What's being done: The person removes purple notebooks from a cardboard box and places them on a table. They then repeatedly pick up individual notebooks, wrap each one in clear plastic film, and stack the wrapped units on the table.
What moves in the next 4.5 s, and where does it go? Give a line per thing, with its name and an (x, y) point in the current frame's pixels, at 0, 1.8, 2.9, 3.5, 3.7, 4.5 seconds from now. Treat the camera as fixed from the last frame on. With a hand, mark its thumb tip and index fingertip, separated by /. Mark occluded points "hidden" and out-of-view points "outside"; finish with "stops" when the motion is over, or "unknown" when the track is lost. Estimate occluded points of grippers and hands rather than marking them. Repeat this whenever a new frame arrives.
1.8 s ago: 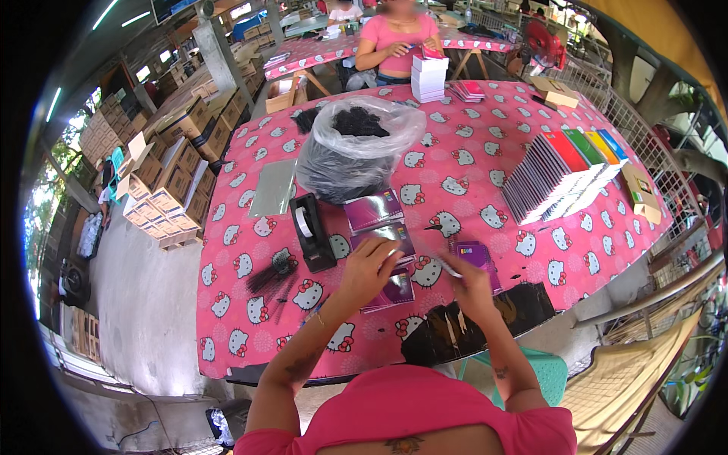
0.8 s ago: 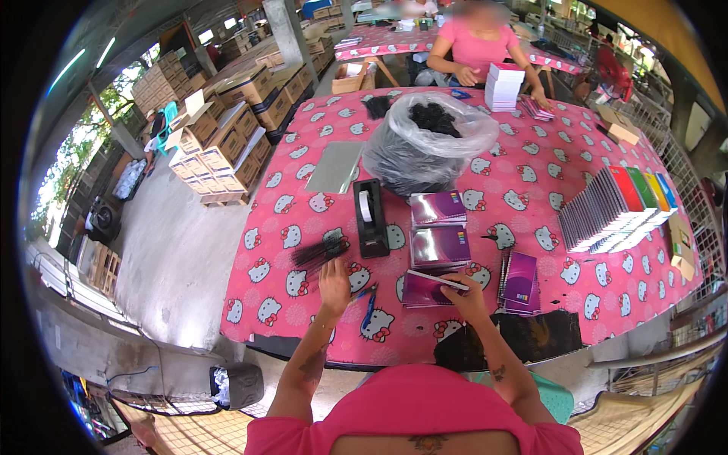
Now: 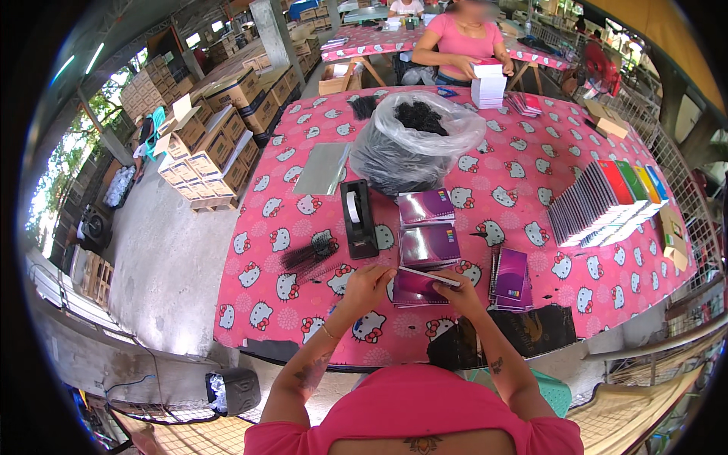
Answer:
black spiral binding coil: (371, 270) (374, 269) (396, 275) (400, 275) stops
left hand: (393, 272)/(391, 269) (404, 286)/(397, 266) (431, 284)/(430, 275) (433, 283)/(433, 276) (437, 286)/(445, 277) (443, 280)/(446, 274)
right hand: (434, 287)/(430, 275) (435, 292)/(430, 279) (446, 290)/(448, 275) (449, 285)/(449, 272) (448, 285)/(452, 273) (451, 282)/(455, 277)

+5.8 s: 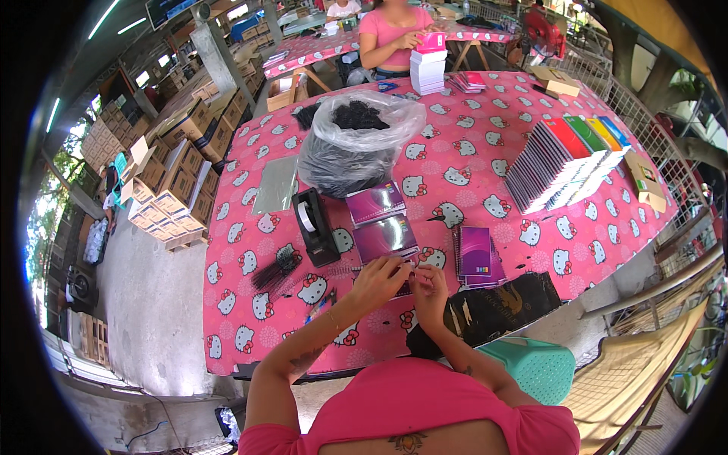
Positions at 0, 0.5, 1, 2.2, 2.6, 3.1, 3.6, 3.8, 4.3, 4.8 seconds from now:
left hand: (402, 277)/(405, 267) (401, 281)/(407, 272) (404, 282)/(407, 273) (404, 274)/(406, 265) (400, 273)/(401, 267) (386, 275)/(387, 263) (395, 273)/(397, 264) (395, 273)/(396, 265) (392, 271)/(390, 265) (383, 271)/(381, 259)
right hand: (412, 277)/(418, 269) (411, 283)/(417, 271) (414, 283)/(419, 267) (410, 277)/(410, 266) (411, 277)/(408, 266) (412, 269)/(408, 265) (410, 267)/(408, 264) (409, 266)/(406, 264) (409, 259)/(406, 260) (420, 253)/(416, 250)

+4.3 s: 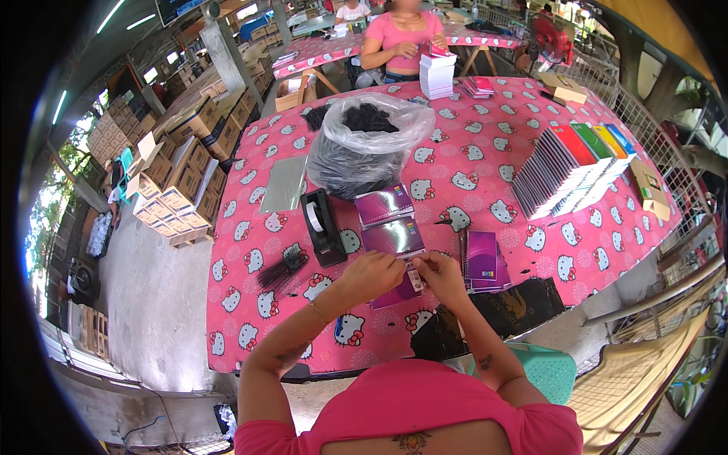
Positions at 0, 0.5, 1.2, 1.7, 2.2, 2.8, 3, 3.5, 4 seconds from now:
purple notebook: (397, 286) (401, 279) (402, 269) (401, 271) (404, 278) (396, 284) (399, 284) (392, 299) (231, 223)
left hand: (399, 273)/(397, 267) (390, 272)/(389, 260) (371, 269)/(369, 270) (366, 276)/(372, 286) (370, 284)/(372, 287) (353, 266)/(363, 281) (352, 267)/(362, 272) (382, 294)/(379, 287) (241, 240)/(234, 241)
right hand: (416, 261)/(413, 262) (427, 256)/(424, 252) (438, 255)/(434, 252) (437, 263)/(433, 258) (444, 270)/(441, 266) (433, 266)/(431, 260) (434, 265)/(431, 259) (413, 271)/(408, 265) (408, 304)/(405, 285)

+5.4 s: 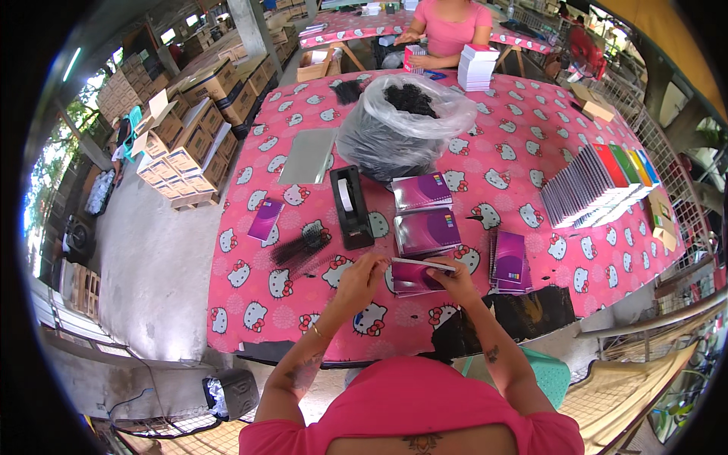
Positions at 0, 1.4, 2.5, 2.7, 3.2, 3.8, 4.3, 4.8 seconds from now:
black spiral binding coil: (370, 260) (388, 254) (408, 257) (407, 262) (412, 256) (411, 259) (417, 262) (419, 263)
left hand: (382, 266)/(382, 253) (413, 273)/(393, 233) (429, 282)/(419, 242) (422, 278)/(418, 252) (430, 286)/(421, 254) (437, 298)/(430, 262) (434, 274)/(435, 260) (438, 276)/(441, 265)
right hand: (428, 272)/(425, 261) (425, 273)/(424, 261) (419, 277)/(417, 264) (419, 276)/(417, 263) (422, 272)/(419, 259) (424, 276)/(421, 261) (429, 277)/(429, 260) (445, 281)/(445, 265)

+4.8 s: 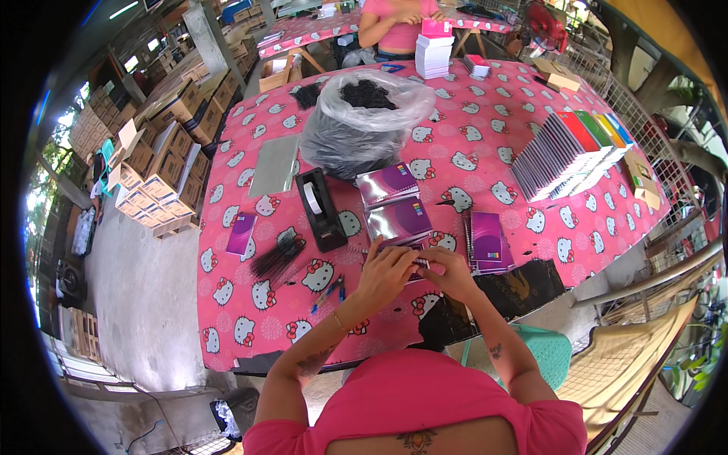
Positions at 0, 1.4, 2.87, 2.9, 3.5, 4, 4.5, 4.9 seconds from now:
purple notebook: (404, 264) (409, 246) (492, 243) stops
purple notebook: hidden (405, 270) (398, 271) (398, 270) stops
black spiral binding coil: (394, 256) (405, 243) hidden hidden hidden hidden hidden hidden
black spiral binding coil: hidden hidden (347, 261) (349, 260) (378, 252) (386, 248) (389, 251) (391, 258)
left hand: (414, 266)/(415, 254) (388, 259)/(396, 240) (368, 267)/(364, 257) (370, 268)/(366, 256) (385, 289)/(374, 253) (401, 299)/(394, 259) (413, 296)/(403, 255) (407, 272)/(403, 248)
right hand: (422, 270)/(420, 254) (440, 263)/(453, 228) (407, 272)/(404, 264) (407, 273)/(404, 264) (406, 267)/(403, 253) (399, 268)/(394, 254) stops

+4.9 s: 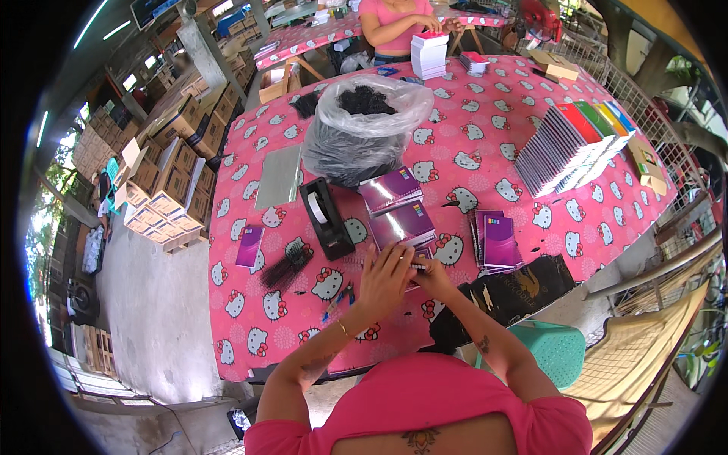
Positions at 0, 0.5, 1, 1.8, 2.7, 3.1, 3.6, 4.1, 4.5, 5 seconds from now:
purple notebook: (405, 270) (411, 271) (410, 269) (492, 236) stops
black spiral binding coil: hidden hidden hidden hidden (345, 270) (352, 270) (358, 267) (370, 259) (388, 256) (398, 255)
left hand: (416, 276)/(410, 252) (413, 270)/(414, 259) (414, 276)/(413, 266) (409, 280)/(412, 266) (355, 279)/(352, 267) (368, 277)/(365, 269) (372, 269)/(368, 259) (393, 287)/(374, 255) (401, 274)/(380, 235) (417, 280)/(401, 239)
right hand: (406, 275)/(401, 263) (427, 269)/(424, 254) (425, 268)/(427, 264) (441, 277)/(447, 241) (415, 271)/(411, 261) (413, 270)/(409, 260) (413, 271)/(409, 262) (413, 269)/(411, 259) (412, 272)/(410, 261) (411, 271)/(409, 251)

